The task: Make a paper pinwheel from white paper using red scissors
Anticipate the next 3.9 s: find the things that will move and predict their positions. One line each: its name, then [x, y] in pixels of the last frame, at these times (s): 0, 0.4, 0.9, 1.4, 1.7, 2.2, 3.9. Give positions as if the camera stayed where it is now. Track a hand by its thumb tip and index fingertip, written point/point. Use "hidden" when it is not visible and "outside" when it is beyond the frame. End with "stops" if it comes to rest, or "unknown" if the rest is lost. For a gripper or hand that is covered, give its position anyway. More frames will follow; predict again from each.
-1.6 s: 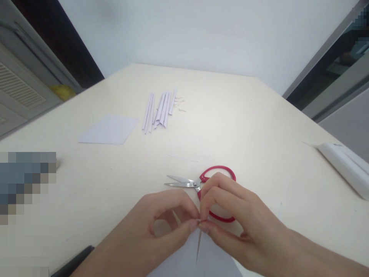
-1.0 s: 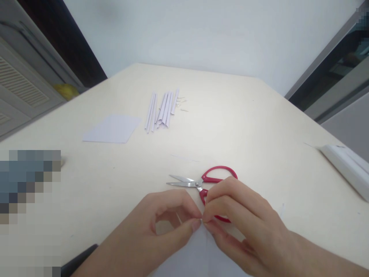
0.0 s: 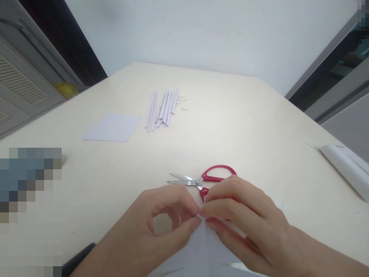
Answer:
left hand: [200, 217]/[199, 230] [193, 219]/[195, 233] [188, 217]/[196, 228] [190, 219]/[195, 233] [188, 218]/[192, 231] [185, 218]/[197, 228] [189, 220]/[207, 232]
right hand: [214, 213]/[202, 221] [205, 221]/[205, 223] [203, 218]/[206, 223] [204, 219]/[209, 226] [210, 219]/[208, 223] [217, 224]/[212, 231] [222, 222]/[218, 245]

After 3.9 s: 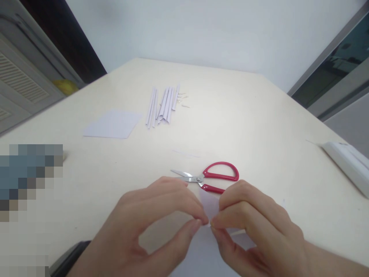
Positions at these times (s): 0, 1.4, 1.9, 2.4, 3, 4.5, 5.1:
white paper square with diagonal slits: [209, 249] [209, 244] [210, 226] [216, 230] [219, 247] [222, 251] [226, 256]
left hand: [190, 215]/[208, 227] [212, 249]/[207, 245] [214, 240]/[208, 262] [217, 256]/outside [212, 247]/[208, 267] [215, 250]/[203, 253] [217, 254]/[209, 273]
right hand: [224, 217]/[219, 240] [213, 228]/[213, 242] [217, 224]/[211, 245] [209, 240]/[215, 250] [236, 207]/[236, 226] [226, 235]/[215, 248] [228, 250]/[220, 248]

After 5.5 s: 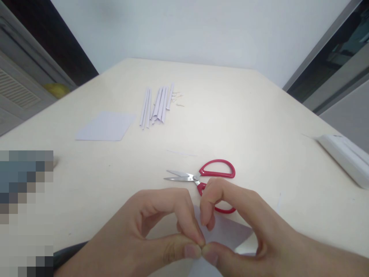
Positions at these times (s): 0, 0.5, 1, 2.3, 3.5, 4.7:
white paper square with diagonal slits: [219, 250] [222, 258] [217, 261] outside [200, 267] [208, 269]
left hand: [209, 254]/[199, 258] [208, 255]/[205, 264] [212, 263]/outside outside/[214, 235] [210, 232]/[203, 238] [193, 225]/[196, 234]
right hand: [206, 247]/[207, 230] [216, 241]/[214, 224] [215, 233]/[217, 222] [198, 262]/outside [209, 237]/[213, 232] [202, 229]/[206, 229]

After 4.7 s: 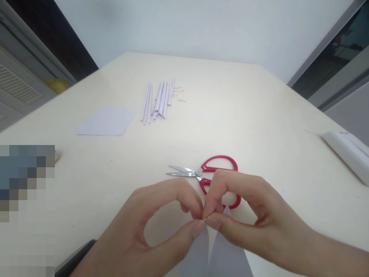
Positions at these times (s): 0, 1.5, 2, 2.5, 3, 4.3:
white paper square with diagonal slits: [210, 263] [210, 264] [209, 266] [201, 262] [208, 262] [208, 256]
left hand: [196, 220]/[198, 228] [205, 220]/[208, 240] [211, 227]/[207, 252] [203, 219]/[205, 222] [201, 216]/[204, 227] [192, 211]/[199, 225]
right hand: [205, 223]/[208, 224] [204, 220]/[217, 229] [205, 236]/[224, 238] [208, 221]/[219, 227] [211, 217]/[219, 227] [216, 214]/[218, 222]

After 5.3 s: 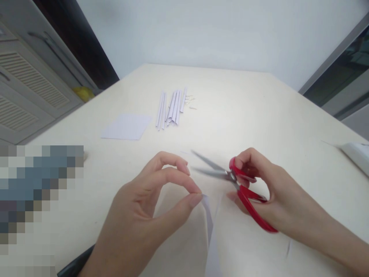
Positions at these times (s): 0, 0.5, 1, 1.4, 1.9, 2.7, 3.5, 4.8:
red-handled scissors: [234, 179] [228, 205] [228, 207] [229, 211] [219, 176] [216, 181] stops
white paper square with diagonal slits: [212, 250] [212, 249] [211, 248] [209, 244] [209, 245] [223, 227] [211, 207] [220, 249]
left hand: [193, 191]/[195, 202] [202, 202]/[203, 201] [201, 203]/[206, 208] [219, 191]/[212, 184] [200, 204]/[202, 213] [192, 174]/[181, 184] [180, 157]/[194, 172] [213, 212]/[207, 232]
right hand: [233, 193]/[239, 179] [219, 219]/[231, 196] [228, 218]/[233, 203] [238, 220]/[240, 209] [230, 187]/[229, 178] [274, 143]/[243, 188] [236, 183]/[241, 196] [225, 215]/[216, 221]

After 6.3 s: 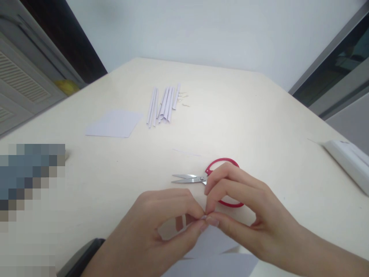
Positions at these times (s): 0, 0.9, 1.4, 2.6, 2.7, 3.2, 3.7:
white paper square with diagonal slits: [208, 254] [202, 252] [202, 250] [194, 253] [195, 255] stops
left hand: [202, 218]/[195, 242] [198, 215]/[199, 234] [194, 211]/[199, 231] [193, 216]/[198, 231] stops
right hand: [209, 216]/[210, 220] [204, 211]/[214, 219] [205, 212]/[212, 219] [203, 213]/[210, 220] [203, 215]/[211, 222] [200, 221]/[213, 223] [199, 219]/[211, 221]

